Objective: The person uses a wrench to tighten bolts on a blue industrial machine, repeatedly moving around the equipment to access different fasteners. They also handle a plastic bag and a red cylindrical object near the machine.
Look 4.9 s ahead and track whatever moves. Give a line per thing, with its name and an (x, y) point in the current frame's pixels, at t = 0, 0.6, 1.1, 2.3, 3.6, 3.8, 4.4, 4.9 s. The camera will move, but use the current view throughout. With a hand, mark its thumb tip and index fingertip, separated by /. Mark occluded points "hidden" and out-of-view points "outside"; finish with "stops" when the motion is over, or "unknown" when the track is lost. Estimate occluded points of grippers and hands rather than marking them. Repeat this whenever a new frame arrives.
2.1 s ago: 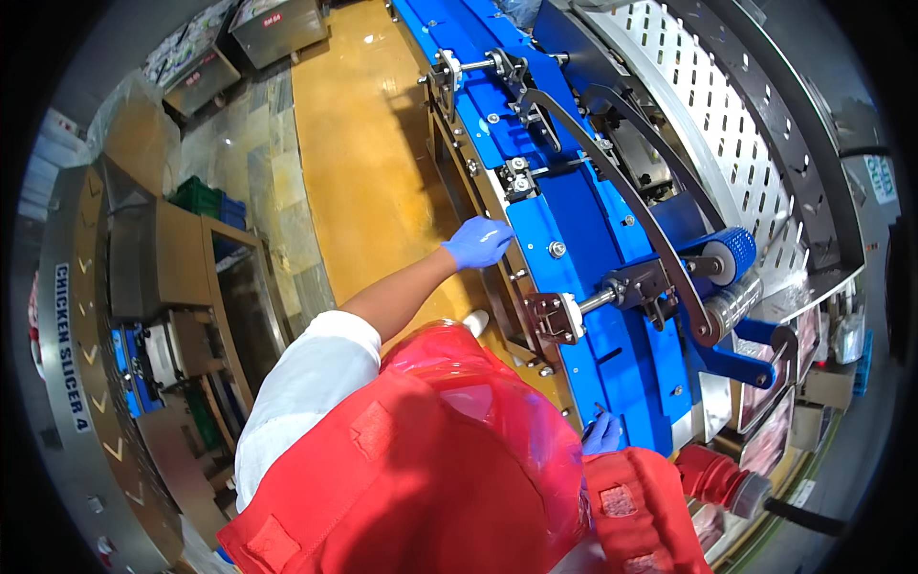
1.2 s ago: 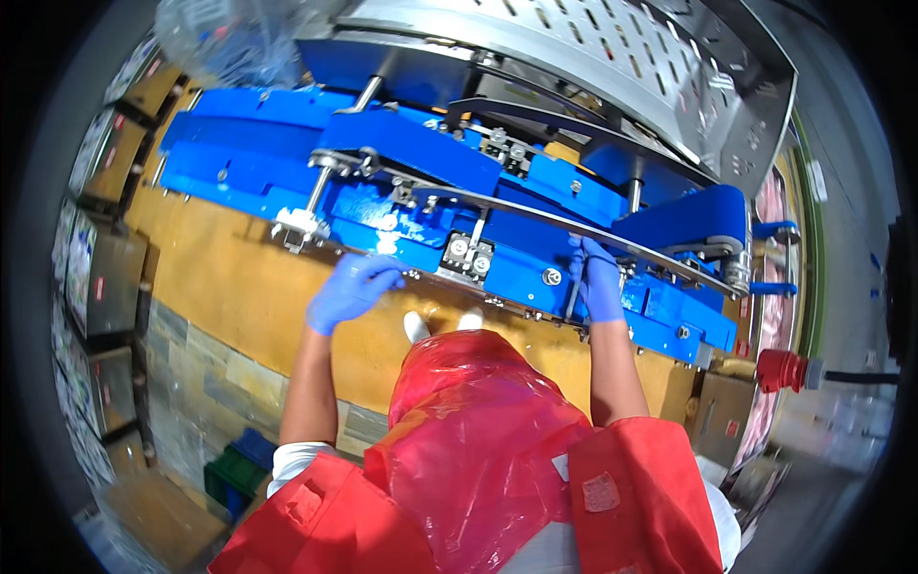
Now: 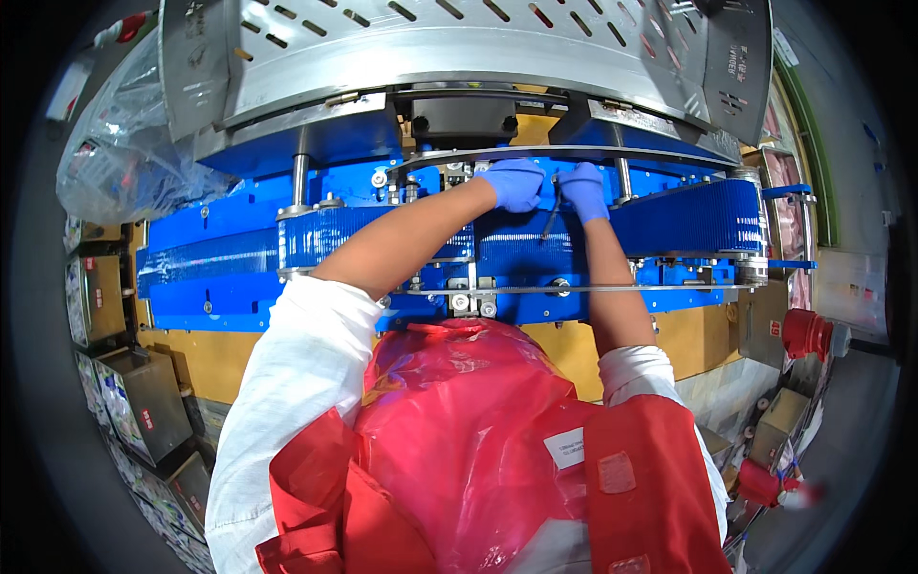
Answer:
L-shaped metal hex wrench: (554, 212) (538, 160) (539, 164) (578, 210) (568, 194) (569, 194) (551, 216) (532, 162)
left hand: (539, 203)/(534, 185) (529, 156)/(520, 158) (532, 156)/(522, 155) (561, 217)/(554, 190) (514, 213)/(517, 173) (515, 213)/(518, 172) (516, 216)/(522, 174) (527, 163)/(524, 159)
right hand: (561, 173)/(571, 175) (572, 194)/(575, 166) (564, 219)/(555, 167) (586, 173)/(574, 174) (567, 172)/(567, 183) (567, 173)/(567, 186) (561, 171)/(549, 186) (560, 161)/(540, 156)

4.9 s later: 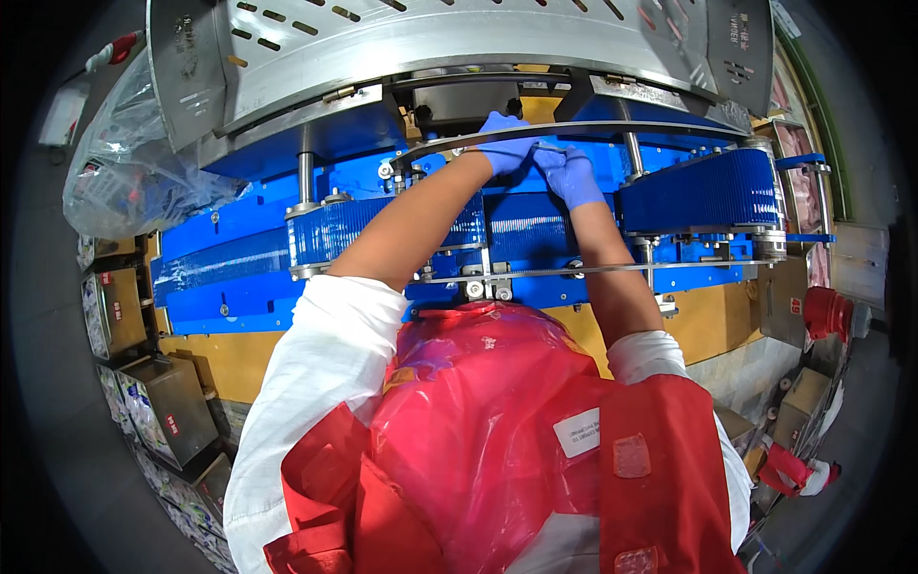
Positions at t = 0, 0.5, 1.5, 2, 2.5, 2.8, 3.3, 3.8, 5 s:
L-shaped metal hex wrench: (536, 143) (537, 137) (583, 164) (579, 164) (568, 165) (568, 163) (581, 162) (591, 166) hidden
left hand: (532, 145)/(528, 141) (521, 120)/(521, 117) (522, 194)/(523, 148) (524, 194)/(521, 148) (518, 200)/(523, 151) (512, 194)/(522, 149) stops
right hand: (566, 140)/(545, 137) (555, 149)/(559, 139) (582, 181)/(585, 182) (585, 183)/(586, 180) (577, 186)/(580, 180) (575, 185)/(579, 178) (581, 178)/(581, 174) (601, 180)/(589, 170) (587, 194)/(586, 140)

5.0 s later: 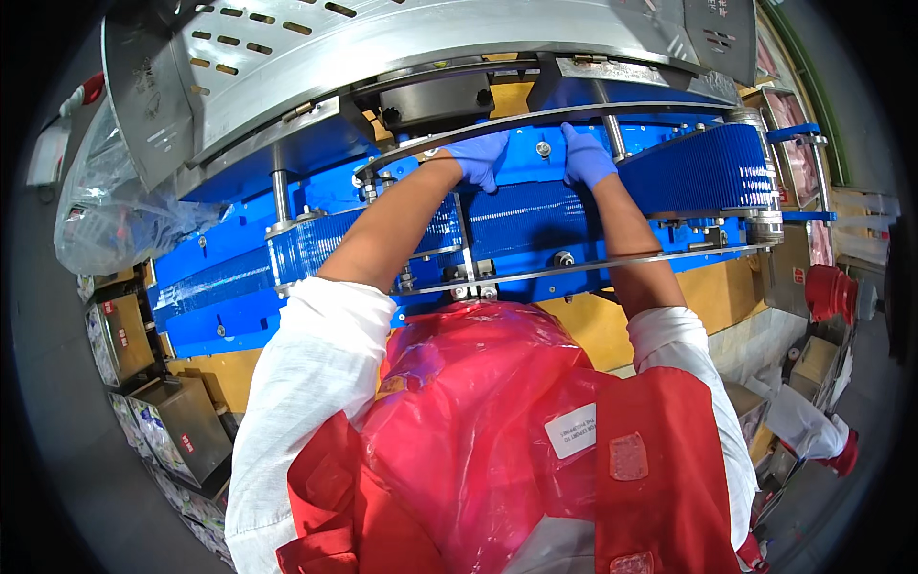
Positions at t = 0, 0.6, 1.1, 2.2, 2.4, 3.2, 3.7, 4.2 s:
L-shaped metal hex wrench: hidden hidden hidden hidden (584, 193) (554, 154) (521, 162) (527, 152)
right hand: (571, 179)/(565, 124) (569, 176)/(560, 123) (567, 173)/(560, 122) (560, 171)/(569, 129) (551, 136)/(564, 139) (547, 132)/(547, 129) (546, 141)/(546, 144) (551, 111)/(554, 116)

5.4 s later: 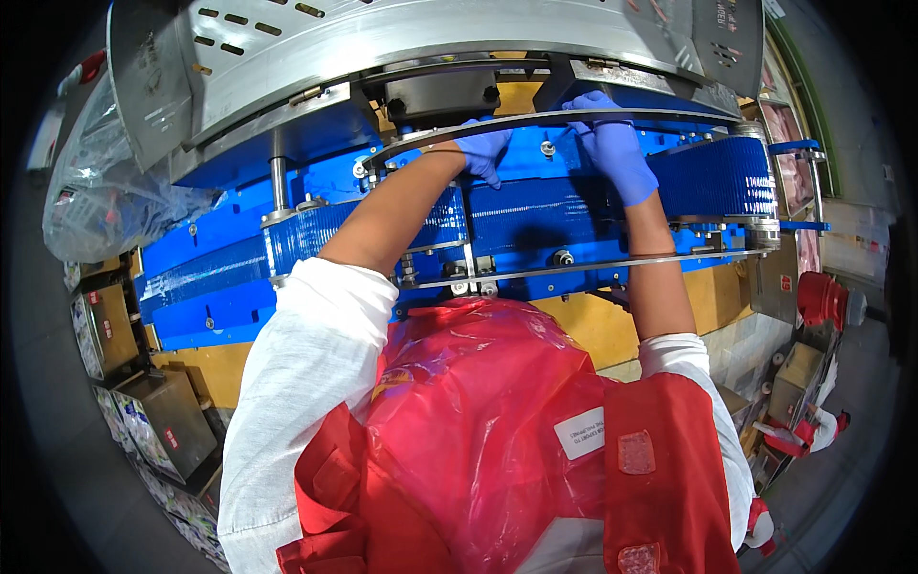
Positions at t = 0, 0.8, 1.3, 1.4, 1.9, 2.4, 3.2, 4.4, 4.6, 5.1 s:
L-shaped metal hex wrench: (571, 128) (574, 127) (575, 128) (575, 129) (581, 125) (623, 281) (688, 350) (698, 140) hidden hidden
left hand: (493, 189)/(513, 128) (493, 188)/(512, 128) (494, 190)/(514, 130) (495, 189)/(514, 129) (504, 168)/(506, 113) (451, 220)/(472, 199) (704, 272)/(700, 264) (670, 169)/(654, 146) (668, 163)/(654, 141) (669, 177)/(656, 155)
right hand: (569, 115)/(569, 104) (580, 124)/(596, 117) (578, 120)/(589, 119) (580, 121)/(589, 120) (584, 112)/(600, 113) (598, 266)/(605, 266) (697, 330)/(693, 331) (699, 169)/(680, 129) (697, 164)/(684, 130) (698, 165)/(686, 137)

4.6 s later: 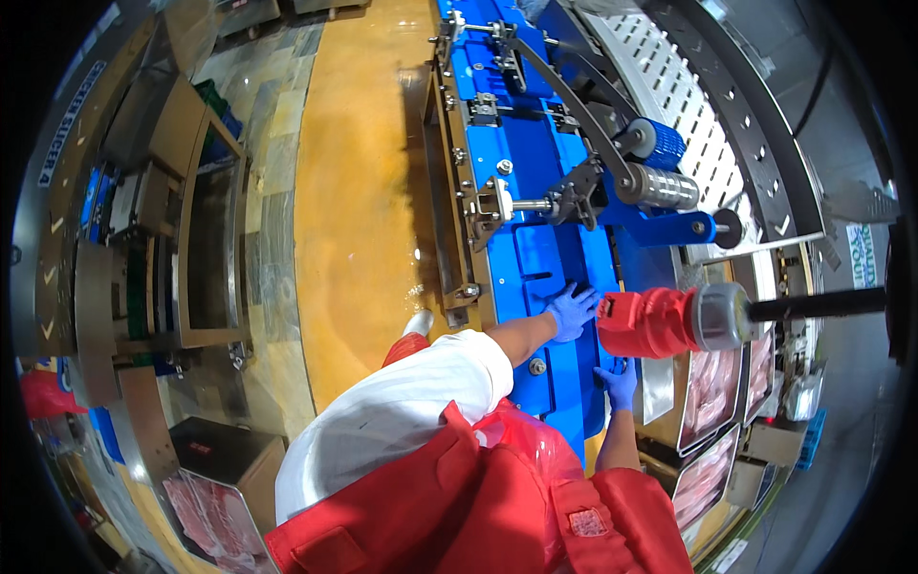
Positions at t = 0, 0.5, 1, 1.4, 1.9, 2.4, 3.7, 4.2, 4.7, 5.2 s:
left hand: (587, 330)/(602, 309) (578, 324)/(593, 304) (584, 329)/(601, 312) (583, 318)/(596, 301) (499, 311)/(510, 306) (413, 235)/(422, 228) (480, 143)/(481, 152) (509, 152)/(508, 162) (508, 162)/(512, 168) (510, 181)/(511, 189)
right hand: (596, 370)/(622, 347) (597, 368)/(617, 350) (592, 369)/(614, 347) (590, 363)/(625, 342) (582, 358)/(617, 338) (597, 373)/(604, 373) (590, 187)/(587, 201) (582, 193)/(579, 205) (567, 166)/(556, 175) (521, 393)/(514, 395)

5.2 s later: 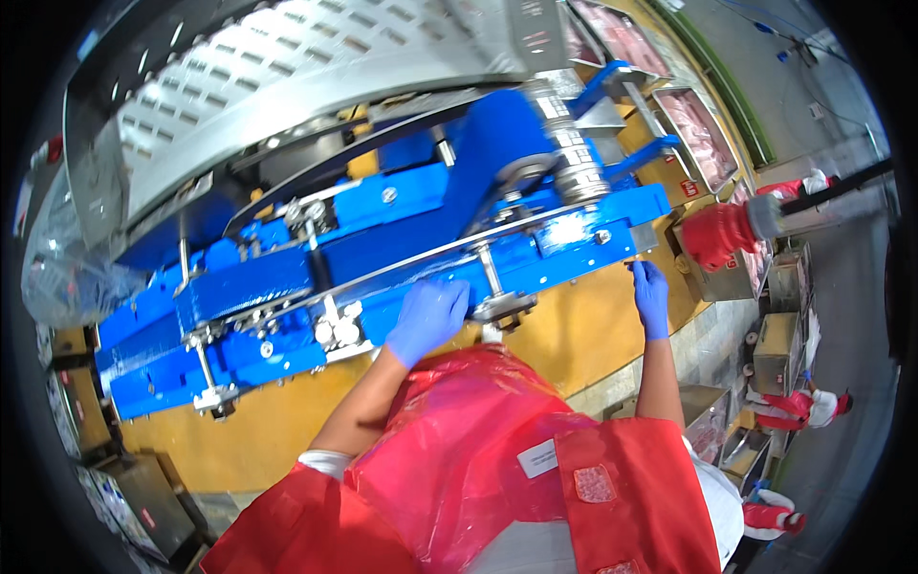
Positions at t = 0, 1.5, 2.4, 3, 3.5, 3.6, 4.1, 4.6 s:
L-shaped metal hex wrench: hidden (556, 150) (563, 134) (569, 129) (545, 187) (534, 200) (558, 135) (556, 152)
left hand: (465, 297)/(467, 292) (554, 192)/(545, 170) (564, 188)/(552, 170) (557, 203)/(548, 173) (562, 165)/(550, 155) (549, 182)/(542, 179) (553, 199)/(542, 172) (553, 204)/(544, 175)
right hand: (637, 262)/(631, 264) (555, 155)/(554, 153) (563, 146)/(560, 144) (562, 153)/(558, 153) (533, 149)/(530, 155) (515, 165)/(519, 172) (561, 138)/(557, 137) (561, 152)/(556, 154)

